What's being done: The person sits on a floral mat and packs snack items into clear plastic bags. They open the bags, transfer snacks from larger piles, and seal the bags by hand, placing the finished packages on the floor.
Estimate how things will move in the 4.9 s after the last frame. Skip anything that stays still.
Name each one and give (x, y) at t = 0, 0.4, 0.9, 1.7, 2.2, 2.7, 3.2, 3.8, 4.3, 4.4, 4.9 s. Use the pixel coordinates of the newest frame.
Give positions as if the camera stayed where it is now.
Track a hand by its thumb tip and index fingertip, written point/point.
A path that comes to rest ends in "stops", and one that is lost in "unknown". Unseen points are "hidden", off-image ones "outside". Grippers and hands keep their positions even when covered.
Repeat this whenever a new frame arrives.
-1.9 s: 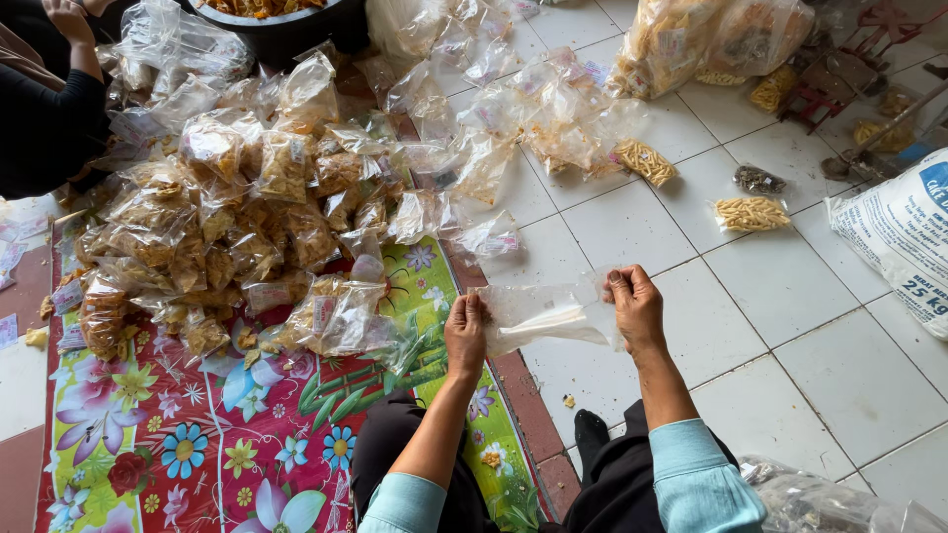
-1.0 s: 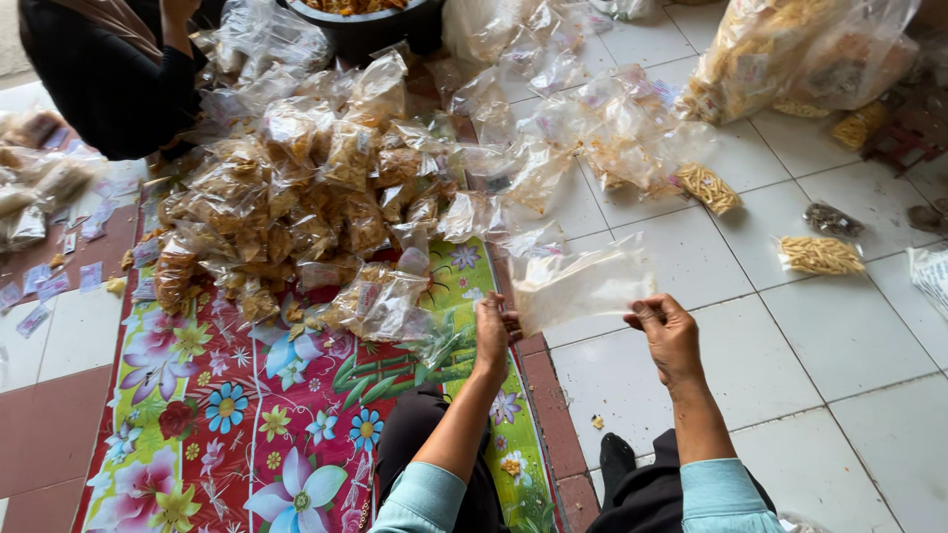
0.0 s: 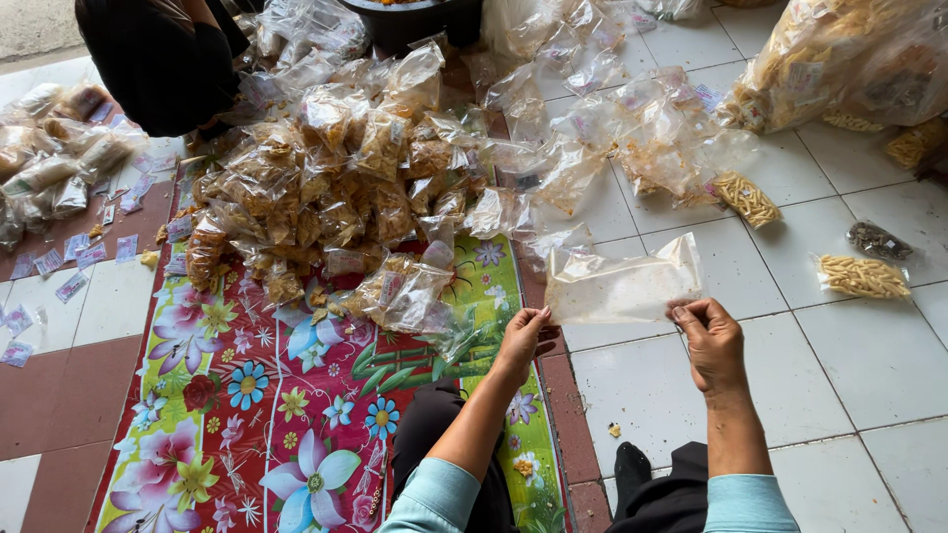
empty clear plastic bag: (622, 284) (611, 299) (607, 297) (611, 342) (617, 367) (609, 343) (614, 353) (610, 351) (580, 304) (579, 300) (583, 294)
left hand: (546, 309)/(545, 319) (546, 298)/(551, 304) (542, 300)/(543, 300) (568, 324)/(567, 327) (579, 337)/(575, 341) (563, 323)/(559, 326) (562, 324)/(559, 327) (551, 321)/(549, 325) (536, 310)/(534, 312) (541, 307)/(538, 309) (547, 306)/(543, 307)
right hand: (678, 311)/(678, 313) (674, 316)/(674, 321) (669, 319)/(670, 322) (679, 322)/(684, 305) (634, 391)/(643, 346) (634, 376)/(645, 343) (645, 360)/(654, 351) (648, 353)/(660, 331) (643, 330)/(666, 281) (640, 328)/(660, 280) (647, 323)/(658, 275)

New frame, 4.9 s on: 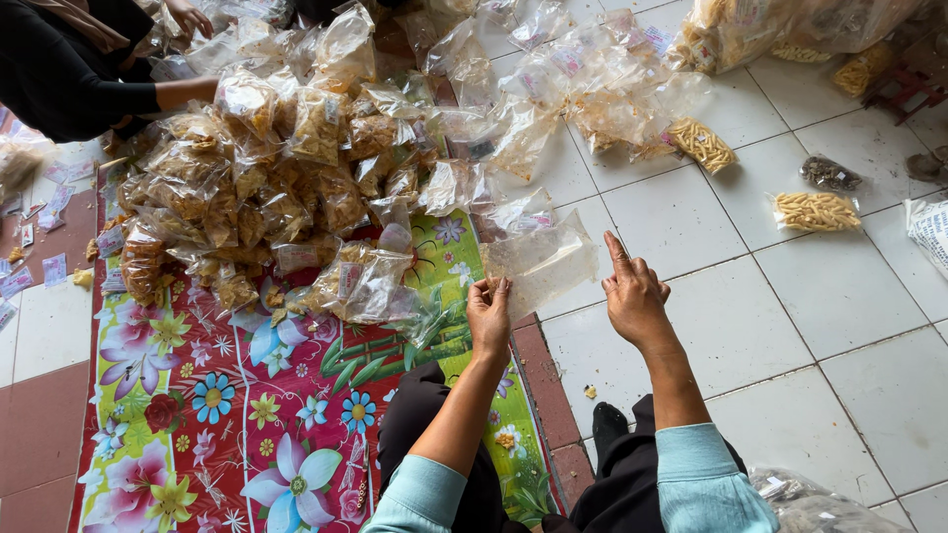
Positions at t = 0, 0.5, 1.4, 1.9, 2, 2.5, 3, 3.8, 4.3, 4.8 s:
empty clear plastic bag: (539, 264) (539, 265) (536, 267) (536, 267) (535, 267) (535, 266) (534, 270) (523, 267) (437, 244) (432, 244)
left hand: (504, 281)/(500, 283) (502, 281)/(499, 282) (500, 280)/(497, 281) (498, 280)/(496, 281) (497, 280)/(495, 282) (496, 281)/(494, 282) (495, 282)/(494, 284) (485, 280)/(485, 282) (393, 276)/(395, 278) (387, 276)/(388, 277)
right hand: (604, 285)/(609, 236) (599, 307)/(592, 275) (599, 317)/(597, 289) (597, 318)/(596, 291) (596, 320)/(595, 292) (597, 320)/(595, 292) (597, 322)/(596, 295) (598, 320)/(597, 294) (619, 313)/(619, 286) (626, 306)/(628, 281)

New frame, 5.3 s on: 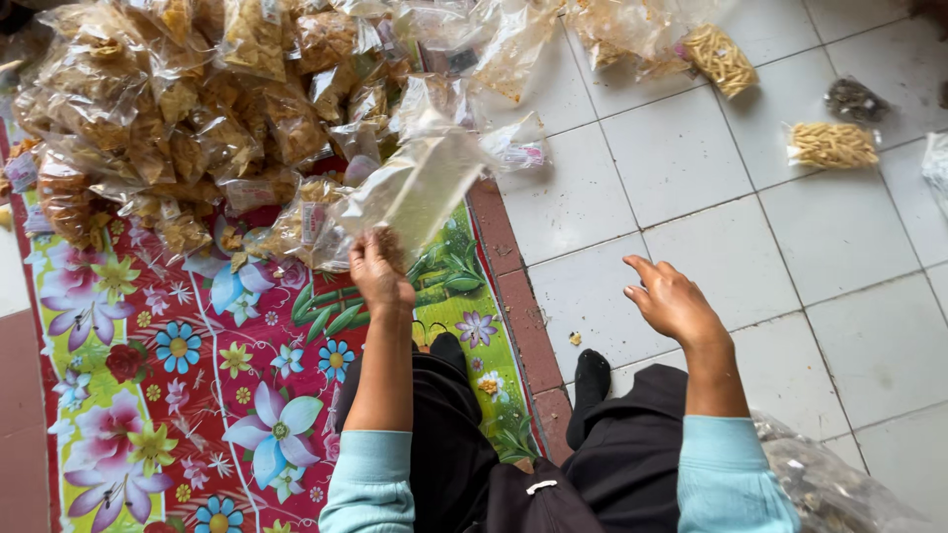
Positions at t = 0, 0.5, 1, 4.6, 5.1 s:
empty clear plastic bag: (421, 190) (444, 209) (497, 201) hidden hidden
packet of yellow stick snacks: (831, 145) hidden hidden (754, 274) hidden
left hand: (368, 231)/(367, 232) (411, 235)/(413, 235) (454, 182)/(449, 185) unknown
right hand: (629, 289)/(632, 259) (629, 272)/(626, 243) (606, 244)/(608, 216) (658, 276)/(665, 262) (727, 263)/(751, 254)

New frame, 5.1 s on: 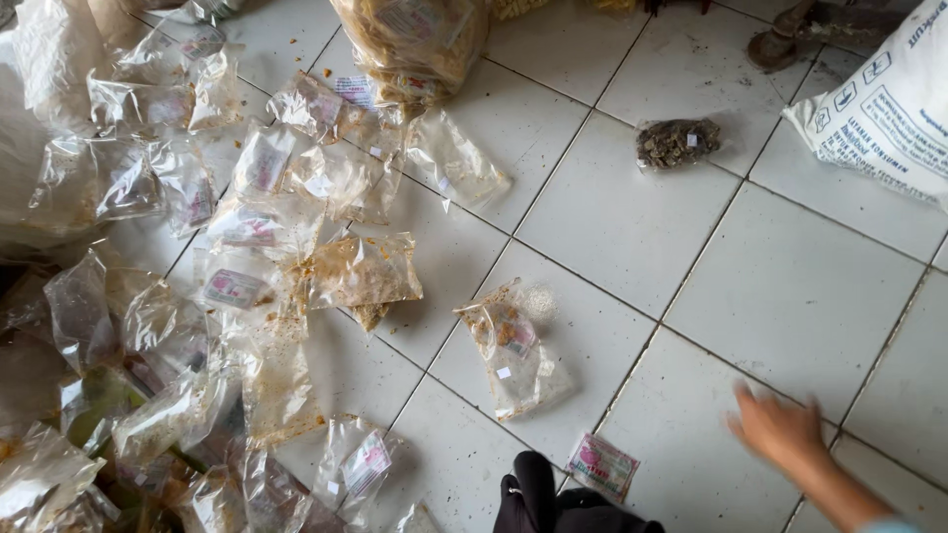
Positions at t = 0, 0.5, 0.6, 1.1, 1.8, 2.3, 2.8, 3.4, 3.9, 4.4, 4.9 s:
empty clear plastic bag: hidden hidden outside outside outside outside (447, 524) outside stops
small packet of dark snacks: (677, 142) (684, 156) (684, 166) (857, 532) hidden hidden hidden hidden hidden hidden hidden
crumb-stained clear bag with pink label: (514, 349) (514, 349) (514, 349) (514, 349) (514, 349) (529, 371) (472, 413) (426, 525) (389, 490) (407, 488) (404, 493)
right hand: (726, 408)/(738, 369) (635, 196)/(673, 141) (641, 205)/(679, 153) (803, 512)/(842, 442) (630, 297)/(621, 264) (545, 328)/(548, 283) (493, 345)/(495, 330) (421, 449)/(407, 423) (457, 430)/(459, 416) (440, 409)/(442, 408) (438, 419)/(440, 412)

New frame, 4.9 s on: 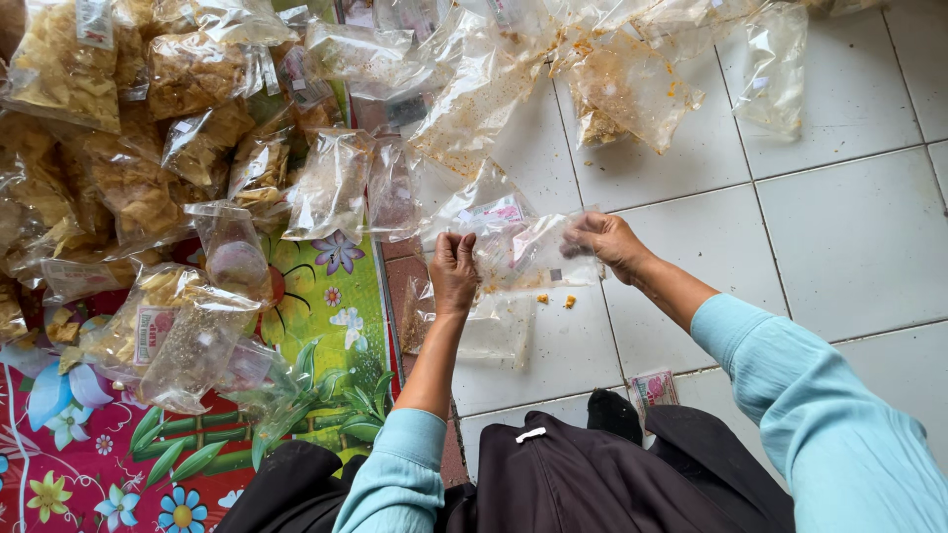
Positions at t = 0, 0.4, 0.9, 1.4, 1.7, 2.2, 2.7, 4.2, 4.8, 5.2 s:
crumb-stained clear bag with pink label: (530, 253) (522, 237) (523, 234) (520, 237) (513, 251) (480, 299) (523, 317) (534, 311) (537, 299) (539, 292)
clear bag with pink and white label: (486, 201) (486, 201) (486, 201) (486, 201) (486, 201) (486, 201) (486, 201) (535, 255) (515, 265) (521, 260)
left hand: (471, 235)/(466, 250) (457, 231)/(457, 248) (458, 236)/(465, 255) (451, 239)/(454, 246) (452, 240)/(455, 248) (396, 295)/(386, 304) (463, 298)/(461, 312) (501, 294)/(492, 294) (456, 293)/(448, 264) (481, 272)/(459, 268)
right hand: (568, 232)/(569, 229) (581, 249)/(586, 239) (573, 248)/(572, 256) (587, 231)/(602, 226) (560, 221)/(563, 217) (528, 264)/(530, 266) (567, 287)/(571, 291) (592, 244)/(605, 240) (569, 262)/(573, 246) (571, 262)/(573, 249)

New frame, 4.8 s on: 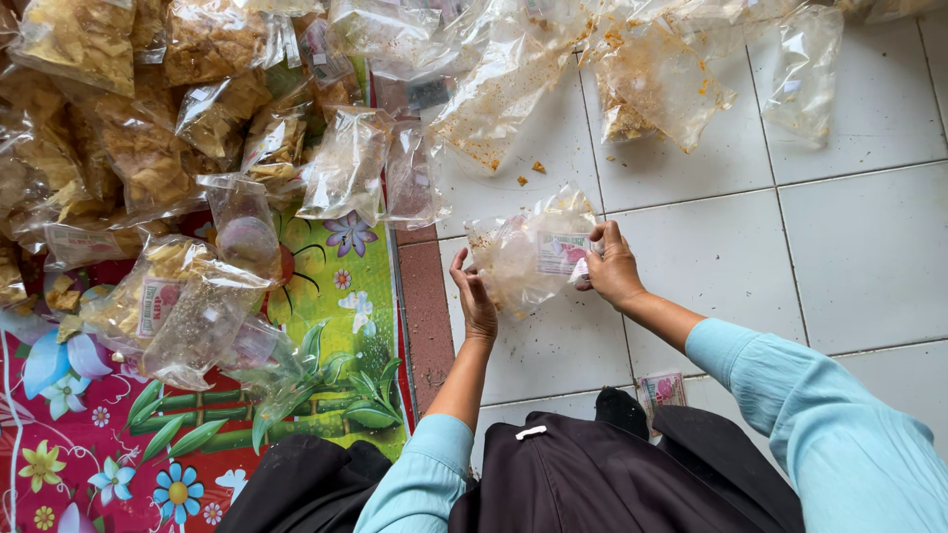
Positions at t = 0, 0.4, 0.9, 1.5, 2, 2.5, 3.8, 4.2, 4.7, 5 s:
crumb-stained clear bag with pink label: (552, 288) (554, 281) (556, 272) (562, 275) hidden hidden (594, 279) (593, 278) (592, 265) (514, 240)
clear bag with pink and white label: (536, 252) (538, 247) (541, 248) (554, 252) hidden hidden (599, 259) (597, 261) (598, 251) (513, 227)
small crumpled clear bag: (416, 176) (416, 176) (416, 176) (436, 185) (573, 272) (576, 285) (572, 266) (573, 268) (578, 247) (500, 232)
left hand: (476, 277)/(465, 248) (499, 257)/(475, 252) (505, 260)/(476, 259) (442, 237)/(434, 229) (513, 286)/(522, 273) (530, 293)/(528, 281) (519, 260)/(524, 272) (528, 260)/(529, 278) (537, 268)/(523, 278) (468, 252)/(464, 257)
right hand: (588, 253)/(594, 236) (591, 252)/(594, 239) (557, 281)/(530, 260) (563, 292)/(534, 271) (585, 286)/(577, 259) (573, 332)/(553, 289) (597, 308)/(581, 272) (597, 304)/(579, 285) (616, 272)/(597, 255) (522, 250)/(508, 228)

